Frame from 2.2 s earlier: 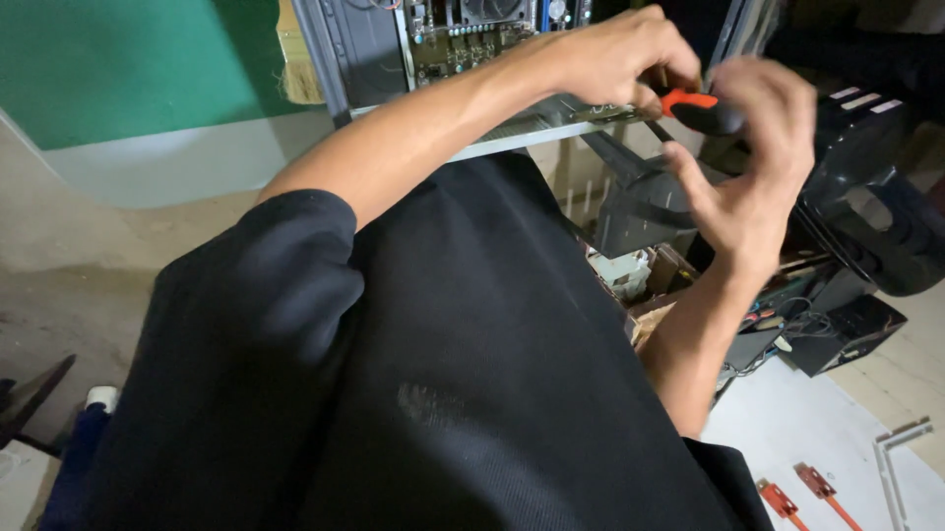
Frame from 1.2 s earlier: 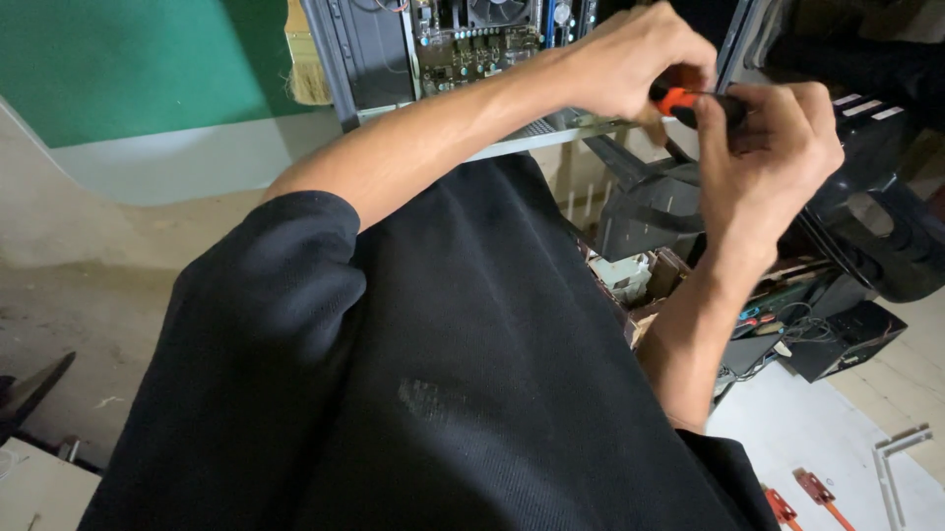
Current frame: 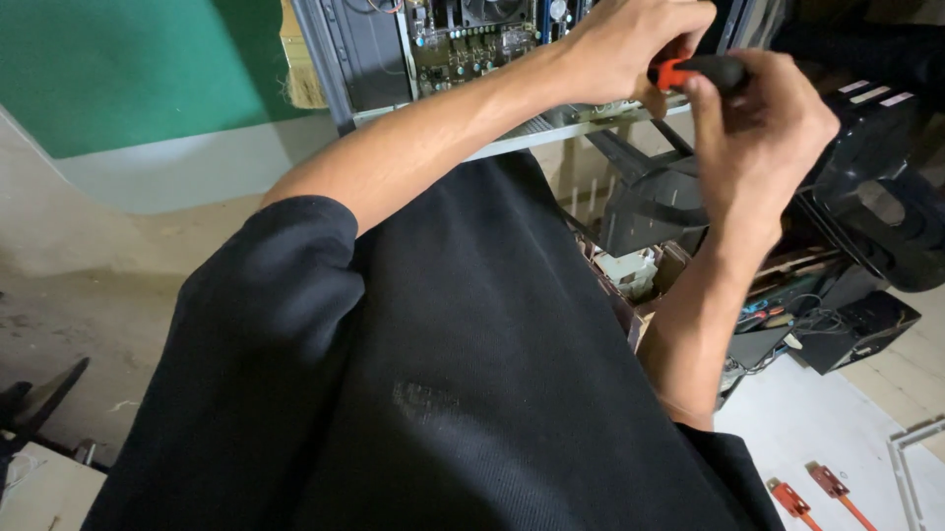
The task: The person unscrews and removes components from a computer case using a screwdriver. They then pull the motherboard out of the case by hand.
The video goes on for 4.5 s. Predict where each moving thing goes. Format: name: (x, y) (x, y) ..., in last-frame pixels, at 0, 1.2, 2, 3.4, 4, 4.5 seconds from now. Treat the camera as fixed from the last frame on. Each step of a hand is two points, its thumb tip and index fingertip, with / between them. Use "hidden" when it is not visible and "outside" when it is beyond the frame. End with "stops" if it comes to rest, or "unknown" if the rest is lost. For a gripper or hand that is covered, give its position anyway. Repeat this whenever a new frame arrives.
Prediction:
left hand: (657, 114)/(680, 60) (668, 110)/(690, 83) (654, 109)/(681, 79) (669, 97)/(678, 56) (651, 93)/(663, 85) (657, 106)/(666, 74)
right hand: (688, 74)/(724, 61) (721, 70)/(738, 72) (698, 99)/(701, 64) (710, 66)/(750, 49) (698, 100)/(734, 46) (683, 92)/(740, 45)

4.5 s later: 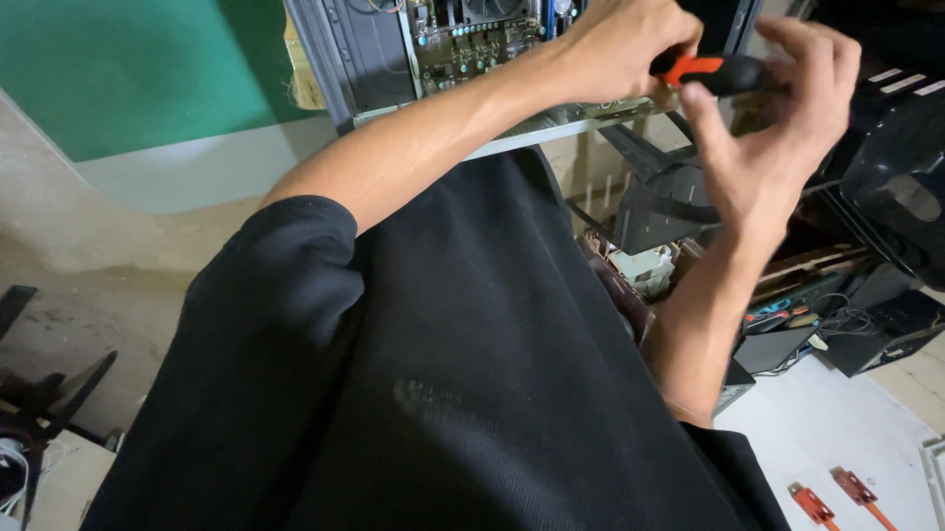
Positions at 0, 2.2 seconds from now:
orange and black screwdriver: (676, 71) outside
left hand: (669, 98)/(677, 65) outside
right hand: (690, 84)/(752, 33) (605, 51)/(592, 54)

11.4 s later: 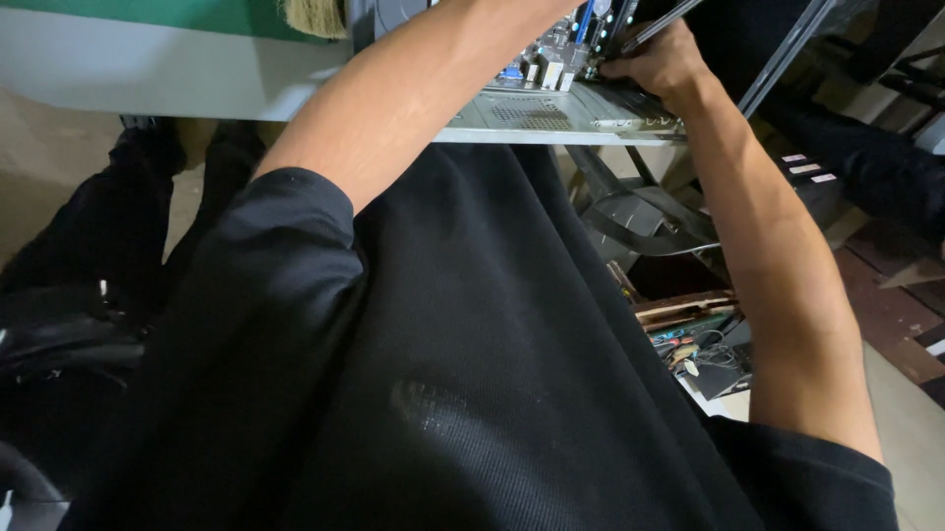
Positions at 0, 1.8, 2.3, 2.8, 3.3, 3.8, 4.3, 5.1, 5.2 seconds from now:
motherboard with CPU fan: (564, 41) (564, 41) (564, 41) (564, 41) (564, 41) (564, 41) (564, 41) outside outside
right hand: (602, 75)/(615, 37) (604, 82)/(604, 54) (607, 79)/(607, 45) (604, 40)/(614, 12) (617, 11)/outside (599, 16)/outside outside outside outside

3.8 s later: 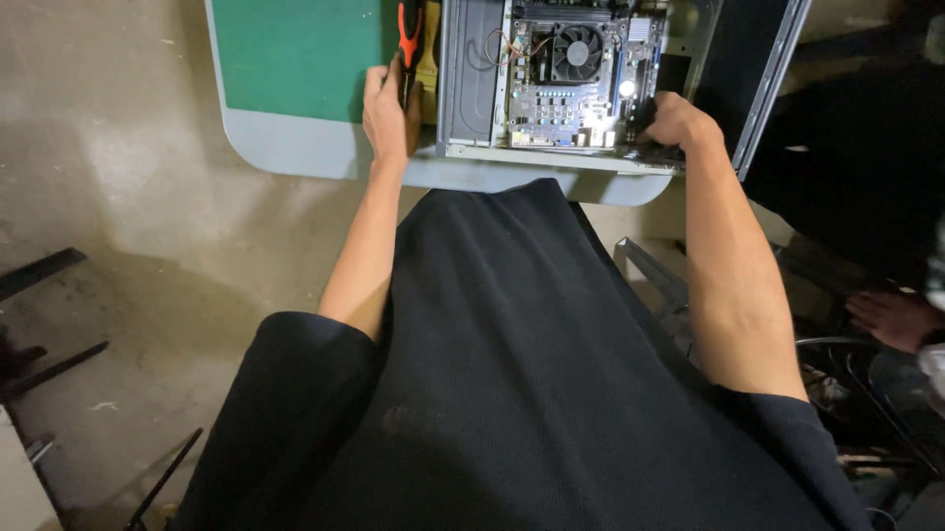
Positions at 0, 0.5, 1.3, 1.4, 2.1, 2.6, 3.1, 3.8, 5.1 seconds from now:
orange and black screwdriver: (408, 56) (393, 48) (379, 41) (378, 43) (391, 41) (387, 41) (383, 41) (426, 7) (426, 7)
motherboard with CPU fan: (583, 77) (583, 77) (591, 36) (593, 36) (664, 22) (629, 25) (620, 15) (591, 46) (655, 39)
left hand: (411, 81)/(395, 51) (396, 86)/(375, 58) (390, 80)/(368, 58) (390, 82)/(368, 59) (401, 81)/(372, 65) (395, 81)/(372, 62) (396, 84)/(374, 64) (463, 94)/(461, 95) (457, 85)/(494, 63)
right hand: (640, 142)/(654, 113) (628, 121)/(639, 111) (623, 108)/(643, 70) (624, 105)/(627, 83) (628, 102)/(638, 53) (627, 76)/(614, 76) (623, 76)/(643, 90) (622, 92)/(630, 101) (663, 86)/(681, 117)

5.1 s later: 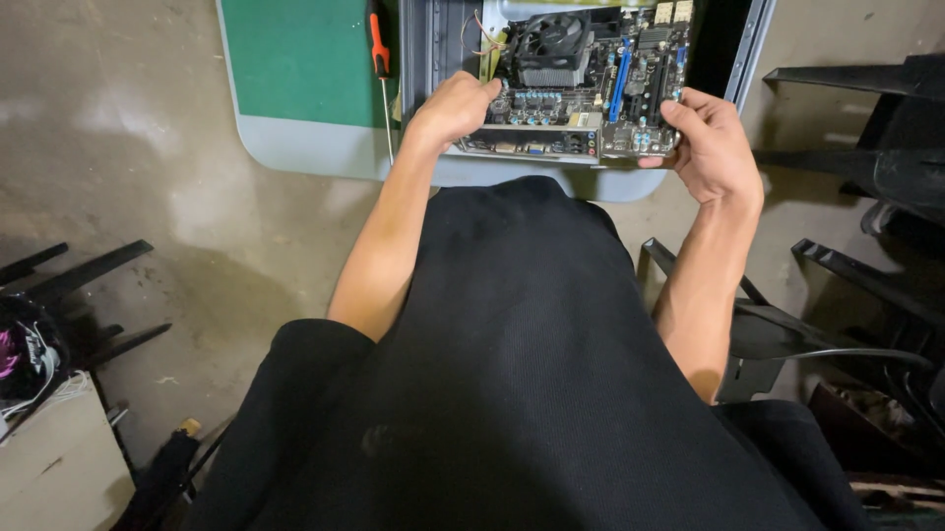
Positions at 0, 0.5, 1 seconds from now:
motherboard with CPU fan: (580, 81) (582, 79) (599, 61)
left hand: (459, 105)/(497, 82) (487, 65)/(451, 96) (488, 57)/(452, 97)
right hand: (663, 101)/(681, 131) (654, 126)/(639, 124) (681, 121)/(721, 140)

